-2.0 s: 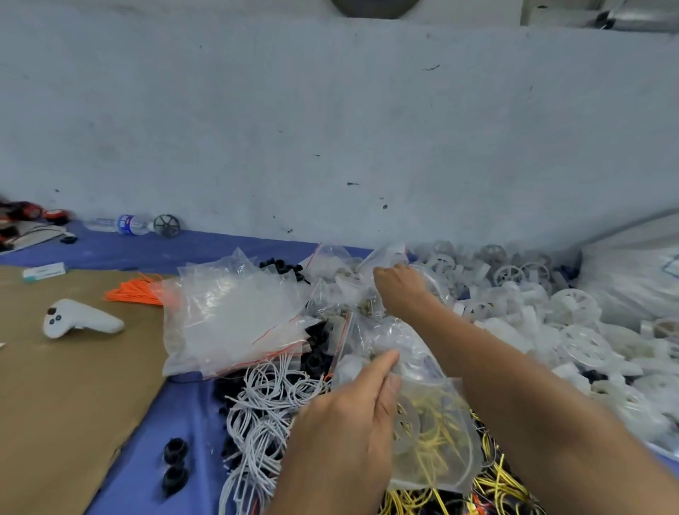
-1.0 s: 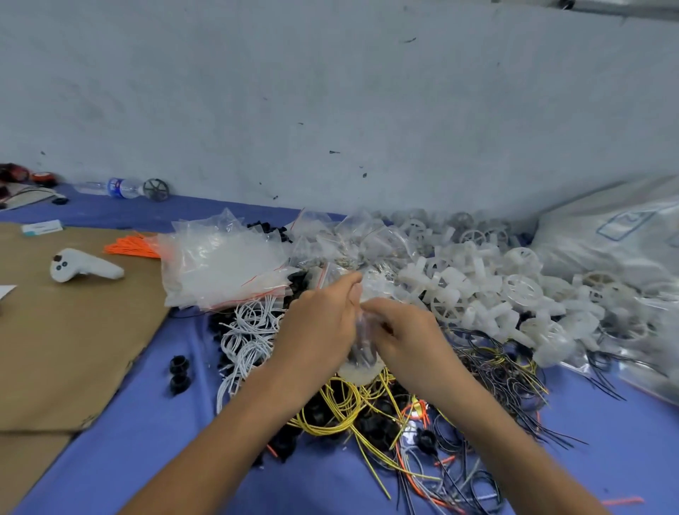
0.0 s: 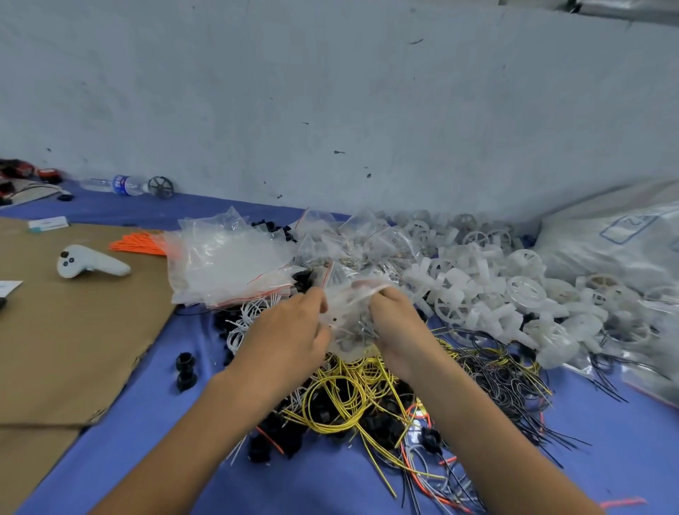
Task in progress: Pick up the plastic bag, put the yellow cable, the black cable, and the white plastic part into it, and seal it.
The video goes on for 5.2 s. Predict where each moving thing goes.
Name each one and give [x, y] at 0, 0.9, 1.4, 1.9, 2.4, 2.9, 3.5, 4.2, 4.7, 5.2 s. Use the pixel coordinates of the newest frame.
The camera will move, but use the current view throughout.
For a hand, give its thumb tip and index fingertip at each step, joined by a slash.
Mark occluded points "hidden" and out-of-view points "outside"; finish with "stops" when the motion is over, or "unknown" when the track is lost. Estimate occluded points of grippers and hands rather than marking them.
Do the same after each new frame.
clear zip bag with parts: [350, 319] [365, 308] [354, 269] [365, 374] [383, 386] [382, 385] [374, 387] [367, 387] [378, 380] hidden
left hand: [328, 317]/[331, 301] [352, 311]/[353, 305] [289, 196]/[295, 197] [307, 301]/[310, 285] [332, 309]/[335, 290] [336, 306]/[345, 290] [340, 314]/[345, 279] [347, 319]/[341, 313] [341, 327]/[336, 325] unknown
right hand: [365, 309]/[348, 292] [395, 280]/[363, 282] [412, 211]/[423, 224] [422, 321]/[431, 327] [345, 321]/[350, 303] [350, 316]/[354, 314] [343, 312]/[349, 314] [363, 314]/[368, 316] [445, 332]/[460, 337] unknown

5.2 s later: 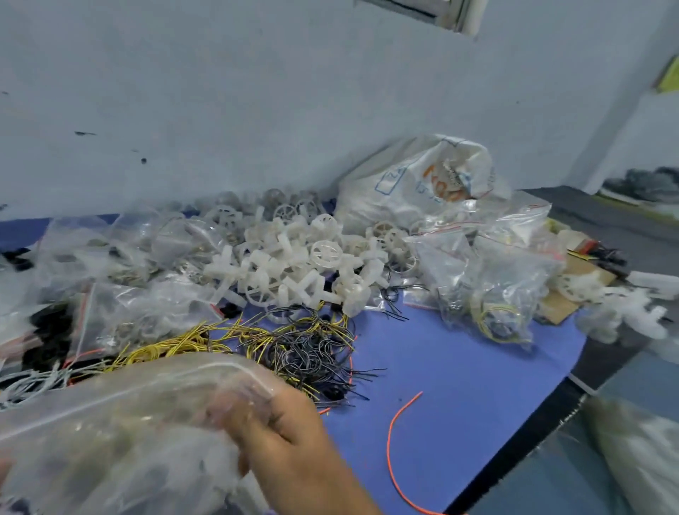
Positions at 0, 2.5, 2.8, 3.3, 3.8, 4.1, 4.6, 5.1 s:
clear zip bag with red strip: hidden outside outside outside outside [74, 413] [117, 442] [74, 428]

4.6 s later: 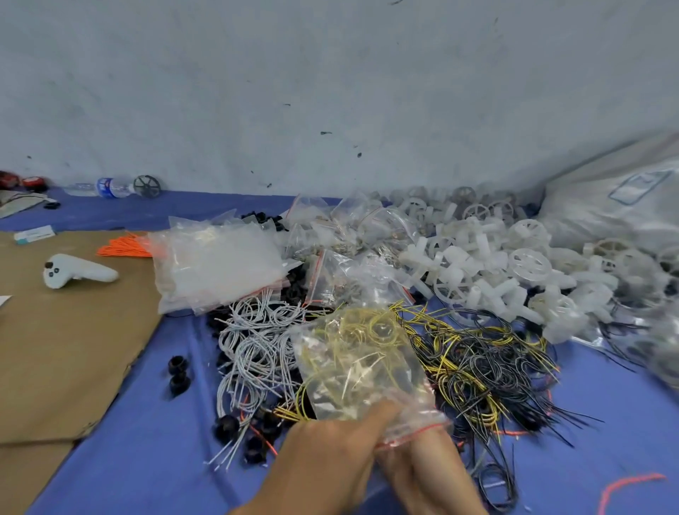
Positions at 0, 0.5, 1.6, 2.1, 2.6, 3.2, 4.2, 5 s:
clear zip bag with red strip: [361, 377] [338, 354] [175, 292] [294, 318] [301, 342] [322, 360] [350, 375] [323, 369]
coiled yellow cable: hidden hidden hidden hidden hidden [389, 324] [475, 334] [370, 392]
left hand: [372, 472]/[398, 426] [382, 454]/[411, 418] [169, 307]/[167, 260] [328, 340]/[329, 304] [355, 385]/[377, 338] [297, 336]/[311, 303] [331, 348]/[344, 317] [350, 386]/[367, 337]

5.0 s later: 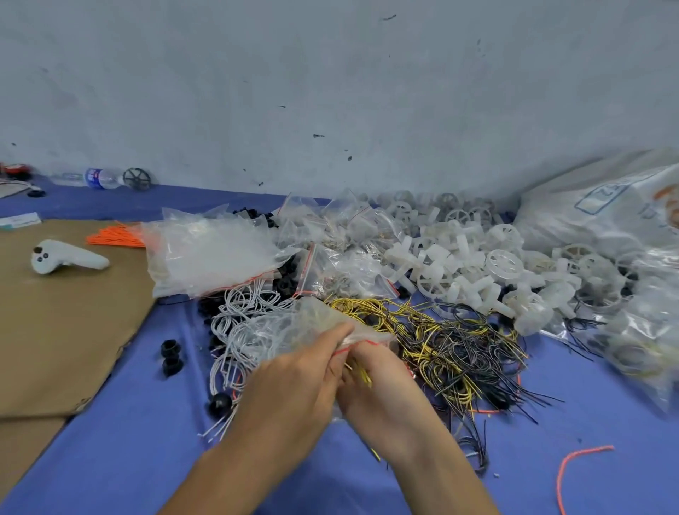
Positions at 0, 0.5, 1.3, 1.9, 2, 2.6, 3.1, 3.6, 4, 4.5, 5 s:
clear zip bag with red strip: [318, 340] [329, 335] [342, 360] [344, 357] [343, 359] [319, 349] [335, 344] [335, 338] [327, 331] [333, 372] [318, 381]
coiled yellow cable: [359, 366] [353, 365] [342, 362] [344, 359] [340, 356] [335, 369] [331, 380] [335, 345] [328, 340] [322, 364] [313, 370]
coiled black cable: hidden hidden [469, 363] [435, 369] [407, 376] hidden hidden [323, 324] [320, 324] [315, 343] [300, 351]
white plastic spoked wheel part: hidden hidden hidden hidden hidden hidden hidden [482, 290] [474, 288] [463, 473] [399, 447]
left hand: [342, 353]/[357, 314] [325, 341]/[350, 309] [317, 335]/[332, 312] [330, 317]/[343, 298] [330, 316]/[340, 297] [350, 362]/[370, 325] [326, 346]/[341, 309] [308, 300]/[324, 282] [296, 287]/[313, 275] [379, 427]/[384, 382] [386, 441]/[390, 408]
right hand: [342, 358]/[322, 350] [312, 361]/[302, 354] [464, 362]/[459, 352] [419, 343]/[401, 333] [389, 368]/[368, 362] unknown

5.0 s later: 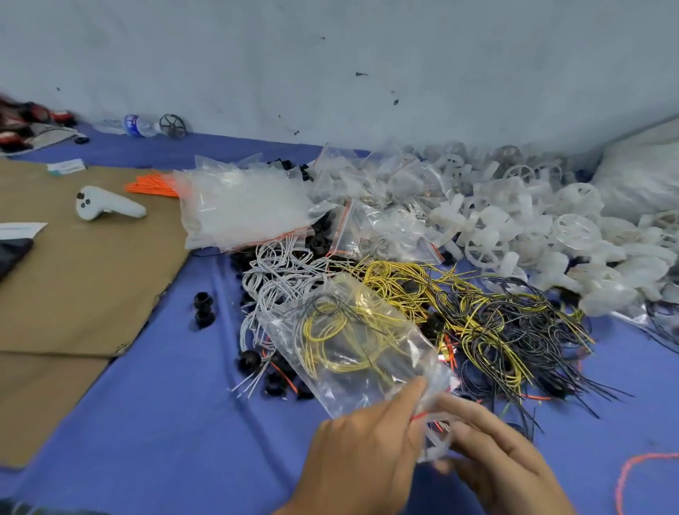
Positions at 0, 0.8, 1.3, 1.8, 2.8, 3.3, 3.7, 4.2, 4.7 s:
clear zip bag with red strip: [350, 350] [319, 318] [340, 332] [367, 329] [366, 327] [356, 338] [327, 314] [330, 255] [338, 262]
coiled yellow cable: [345, 338] hidden hidden [376, 335] [375, 328] hidden hidden hidden hidden
white plastic spoked wheel part: [437, 430] [311, 316] [337, 351] [351, 335] [350, 342] hidden hidden hidden hidden
white plastic part: hidden hidden [525, 260] [523, 252] [516, 252] [379, 336] [355, 319] [330, 302] [342, 305]
small black plastic cap: hidden hidden hidden hidden hidden hidden hidden [407, 377] [395, 364]
left hand: [423, 424]/[429, 386] [345, 363]/[367, 304] [338, 324]/[340, 267] [347, 314]/[372, 312] [348, 365]/[372, 242] [347, 385]/[377, 264] [354, 374]/[399, 262] [331, 264]/[312, 166] [330, 279]/[314, 180]
right hand: [446, 436]/[425, 419] [311, 379]/[297, 388] [353, 350]/[328, 336] [492, 272]/[497, 255] [569, 250]/[544, 226] [395, 332]/[355, 314] [353, 348]/[347, 332] [448, 255]/[423, 252] [402, 362]/[387, 348]

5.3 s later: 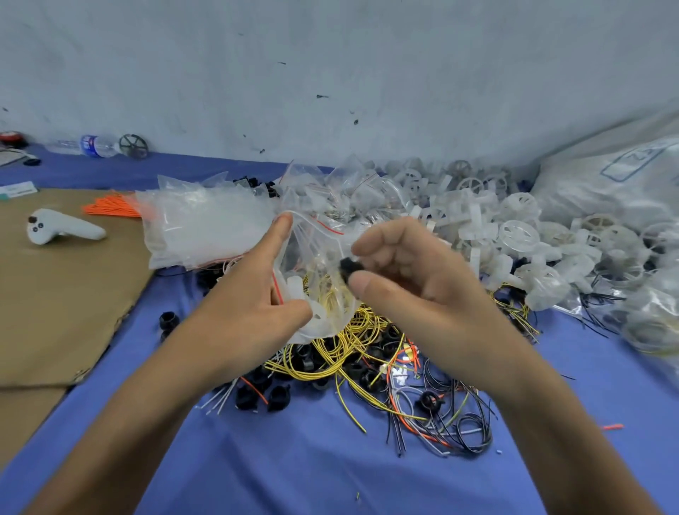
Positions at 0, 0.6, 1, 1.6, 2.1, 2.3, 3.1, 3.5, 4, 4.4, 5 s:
clear zip bag with red strip: [313, 278] [299, 273] [301, 277] [305, 284] [289, 295] [311, 262] [288, 281] [275, 277] [328, 354] [323, 366] [315, 389]
white plastic spoked wheel part: hidden hidden hidden hidden hidden hidden hidden hidden [327, 411] [318, 418] [317, 431]
white plastic part: [306, 310] [292, 284] [292, 284] [292, 286] hidden hidden hidden [251, 289] [307, 360] [288, 373] [277, 404]
small black plastic cap: [351, 270] [297, 305] hidden hidden hidden hidden hidden hidden hidden hidden hidden
small clear packet of metal hardware: hidden hidden [333, 236] [406, 202] [307, 280] [303, 282] [285, 288] [270, 284] hidden hidden hidden
left hand: [295, 305]/[292, 203] [288, 297]/[280, 193] unknown
right hand: [354, 282]/[351, 258] [389, 252]/[375, 246] [346, 254]/[335, 223] [406, 205]/[397, 201] [320, 273]/[313, 273] [300, 322]/[286, 309] [349, 241]/[344, 234] [344, 206]/[361, 217] [393, 282]/[400, 291] [336, 295]/[335, 254] [268, 320]/[282, 312]

